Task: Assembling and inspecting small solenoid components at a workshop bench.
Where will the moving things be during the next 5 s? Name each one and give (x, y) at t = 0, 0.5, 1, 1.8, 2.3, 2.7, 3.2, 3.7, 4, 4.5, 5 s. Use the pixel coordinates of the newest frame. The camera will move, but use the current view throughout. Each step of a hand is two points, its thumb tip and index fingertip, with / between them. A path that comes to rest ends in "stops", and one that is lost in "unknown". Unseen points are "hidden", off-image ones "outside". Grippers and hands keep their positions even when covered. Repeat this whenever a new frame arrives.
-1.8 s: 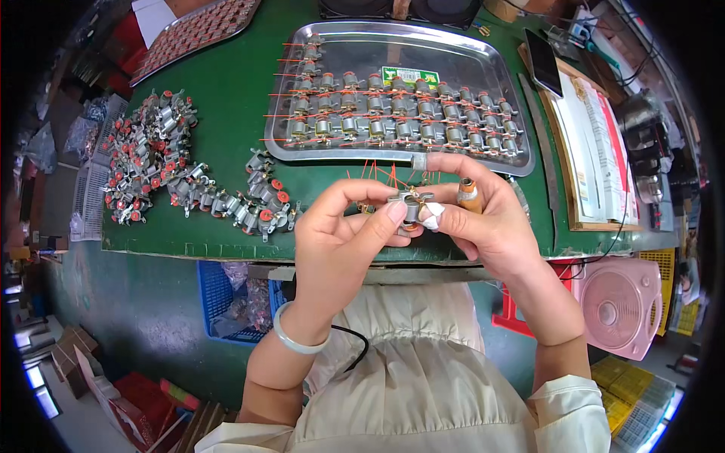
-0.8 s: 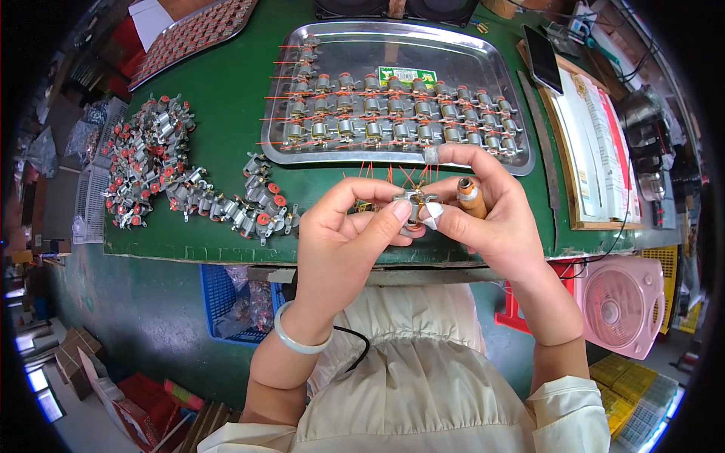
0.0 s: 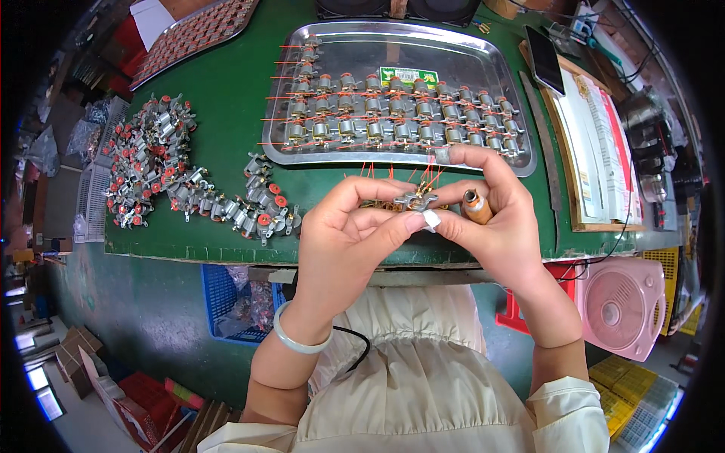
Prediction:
small metal solenoid with red stem: (418, 204) (368, 184) (352, 166) (340, 182) (346, 180) (392, 209) (419, 233) stops
orange-handled screwdriver: (476, 206) (491, 222) (427, 215) (416, 221) (412, 220) (486, 210) (463, 189) (457, 182) (457, 186) (452, 189) (452, 180)
left hand: (409, 214)/(401, 192) (360, 192)/(352, 158) (335, 177)/(332, 144) (332, 199)/(312, 159) (335, 198)/(318, 158) (381, 223)/(373, 184) (414, 246)/(417, 216) stops
right hand: (435, 213)/(445, 158) (507, 200)/(482, 186) (432, 227)/(427, 195) (439, 230)/(430, 223) (443, 193)/(412, 231) (482, 211)/(492, 180) (470, 193)/(481, 131) (457, 173)/(467, 130) (457, 177)/(469, 132) (463, 180)/(460, 125) (458, 185)/(452, 124)

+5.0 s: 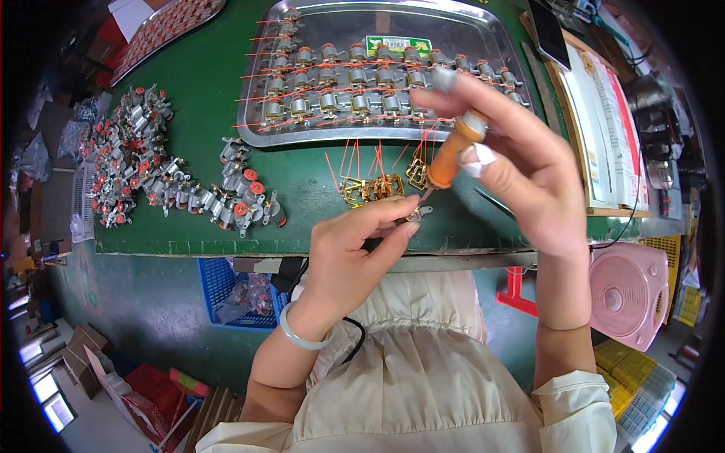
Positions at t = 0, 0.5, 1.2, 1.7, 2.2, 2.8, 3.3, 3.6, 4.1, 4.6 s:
small metal solenoid with red stem: (415, 214) (415, 216) (413, 217) (413, 216) (423, 213) (378, 166) (364, 156) (360, 157) (356, 154) (336, 163)
orange-handled screwdriver: (450, 159) (456, 171) (500, 181) (489, 198) (500, 196) (464, 234) (437, 210) (430, 217) (441, 213) (418, 217)
left hand: (408, 229)/(410, 199) (409, 230)/(411, 200) (408, 232)/(410, 200) (381, 202)/(405, 178) (395, 211)/(411, 173) (357, 182)/(364, 136) (348, 169)/(348, 132) (347, 172)/(338, 133) (342, 170)/(338, 132) (323, 180)/(316, 142)
right hand: (457, 165)/(448, 91) (469, 154)/(455, 89) (506, 144)/(511, 152) (455, 192)/(440, 175) (471, 189)/(457, 176) (459, 250)/(472, 208) (451, 223)/(438, 194) (453, 213)/(427, 201) (434, 223)/(452, 191) (439, 211)/(433, 206)

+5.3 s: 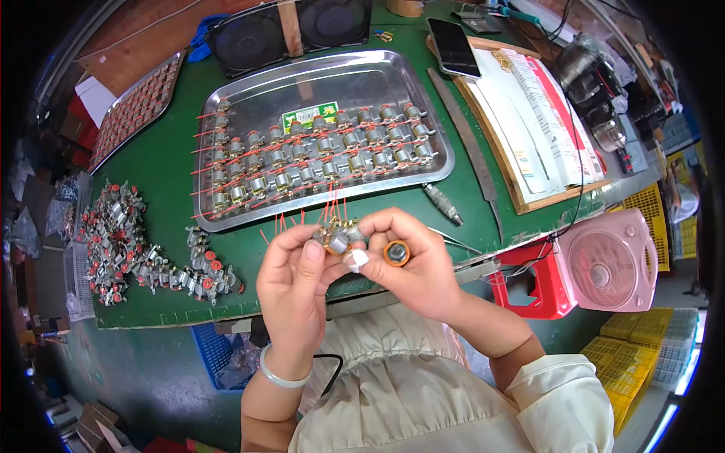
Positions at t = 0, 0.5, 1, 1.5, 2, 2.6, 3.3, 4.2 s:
orange-handled screwdriver: (397, 253) (408, 250) (406, 246) (416, 249) (422, 245) (431, 280) (421, 290) (439, 258)
metal tweezers: (457, 241) (457, 241) (457, 241) (427, 233) (400, 226) (382, 252) (362, 255) (370, 259)
left hand: (310, 244)/(317, 224) (325, 238)/(323, 225) (326, 241)/(319, 229) (317, 239)/(319, 224) (323, 240)/(320, 231) (339, 252)/(331, 235) (342, 253)/(325, 235) (340, 251)/(326, 216)
right hand: (355, 261)/(359, 236) (366, 254)/(357, 236) (360, 253)/(356, 236) (376, 256)/(377, 222) (428, 243)/(417, 213) (408, 261)/(393, 237) (394, 269)/(378, 254) (395, 274)/(383, 257)

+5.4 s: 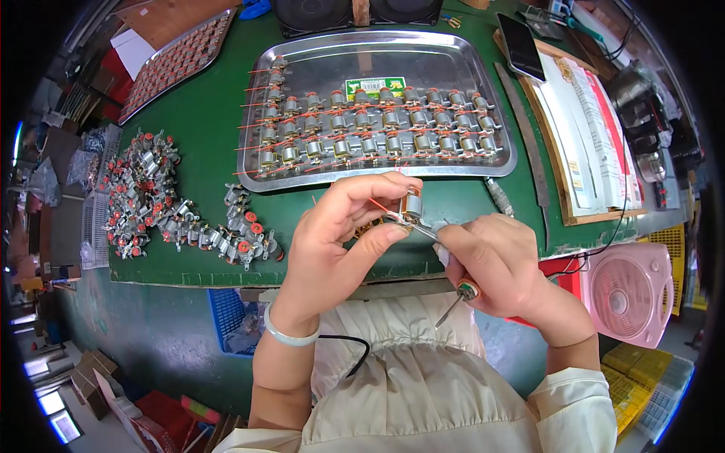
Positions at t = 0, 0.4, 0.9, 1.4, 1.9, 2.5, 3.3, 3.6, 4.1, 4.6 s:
small metal solenoid with red stem: (411, 205) (411, 205) (400, 195) (389, 192) (387, 197) (390, 212) (303, 82) (302, 87) (296, 85) (296, 85)
orange-handled screwdriver: (467, 291) (493, 233) (495, 258) (476, 256) (485, 238) (480, 237) (317, 82) (317, 86) (282, 205) (275, 210)
metal tweezers: (431, 233) (442, 246) (440, 233) (425, 227) (437, 243) (447, 219) (459, 229) (459, 229) hidden hidden
left hand: (400, 231)/(399, 186) (400, 228)/(399, 186) (399, 221)/(385, 195) (399, 218)/(390, 206) (400, 220)/(385, 209) (394, 238)/(366, 213) (241, 247)/(229, 224) (269, 265)/(257, 223) (271, 257)/(262, 223) (272, 243)/(255, 217)
right hand: (454, 269)/(445, 239) (448, 252)/(432, 243) (447, 259)/(441, 232) (436, 256)/(433, 229) (436, 244)/(425, 236) (471, 230)/(471, 207) (327, 84)/(320, 80) (327, 84)/(320, 81) (274, 226)/(276, 193) (286, 224)/(288, 214)

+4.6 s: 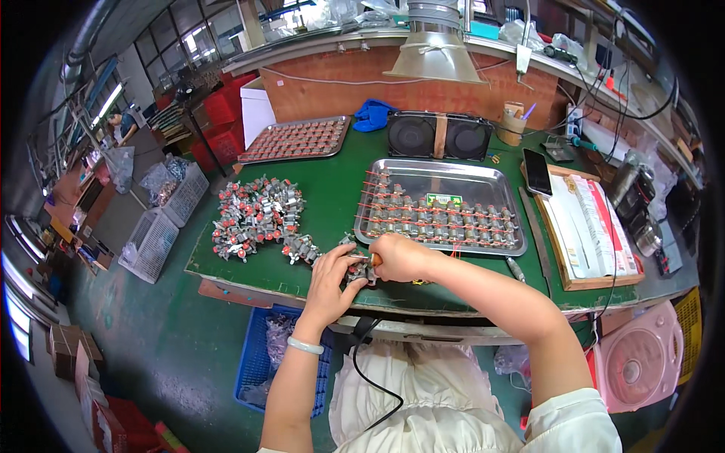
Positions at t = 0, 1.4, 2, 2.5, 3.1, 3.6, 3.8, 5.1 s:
orange-handled screwdriver: (374, 259) (438, 247) (443, 270) (450, 279) (460, 260) (481, 284) (483, 282) (481, 258)
small metal solenoid with red cap: (359, 272) (405, 252) (422, 262) (428, 264) (436, 261) (403, 254) (407, 257) (447, 264)
brass bracket with red stem: hidden hidden hidden hidden hidden (462, 272) (466, 269) (447, 258)
left hand: (363, 282)/(359, 259) (401, 264)/(401, 242) (416, 268)/(418, 251) (429, 274)/(428, 255) (426, 267)/(430, 245) (396, 252)/(394, 242) (399, 257)/(400, 249) (438, 259)/(438, 254)
right hand: (379, 270)/(381, 265) (420, 254)/(418, 238) (439, 274)/(434, 251) (448, 279)/(445, 259) (448, 268)/(451, 255) (476, 283)/(471, 257) (477, 280)/(471, 253) (458, 262)/(462, 244)

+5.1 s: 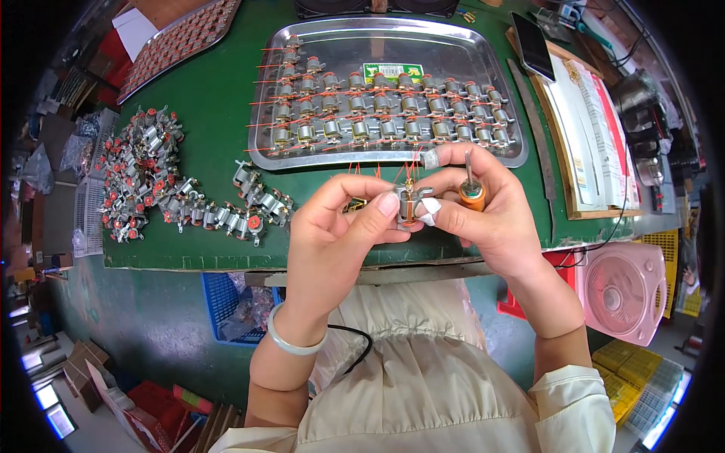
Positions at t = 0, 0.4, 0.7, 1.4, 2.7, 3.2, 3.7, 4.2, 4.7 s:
orange-handled screwdriver: (471, 195) (465, 204) (447, 208) (443, 209) (422, 220) (413, 231) (409, 220) (394, 225) (479, 216)
small metal solenoid with red cap: (410, 205) (387, 202) (388, 203) (394, 195) (343, 172) (336, 179) (324, 187) (319, 185) (388, 233)
brass bracket with red stem: (409, 195) (384, 193) (385, 192) (389, 186) (351, 180) (345, 184) (333, 192) (328, 191) (388, 228)
left hand: (393, 201)/(391, 185) (381, 204)/(369, 186) (380, 201)/(372, 188) (375, 192)/(372, 176) (326, 187)/(324, 146) (326, 197)/(310, 156) (315, 204)/(296, 164) (309, 203)/(291, 165) (380, 244)/(375, 206)
right hand: (429, 205)/(435, 161) (431, 210)/(436, 164) (419, 200)/(414, 178) (424, 204)/(416, 173) (422, 235)/(421, 193) (438, 205)/(397, 226) (432, 217)/(407, 223) (414, 204)/(386, 235) (472, 216)/(480, 165)

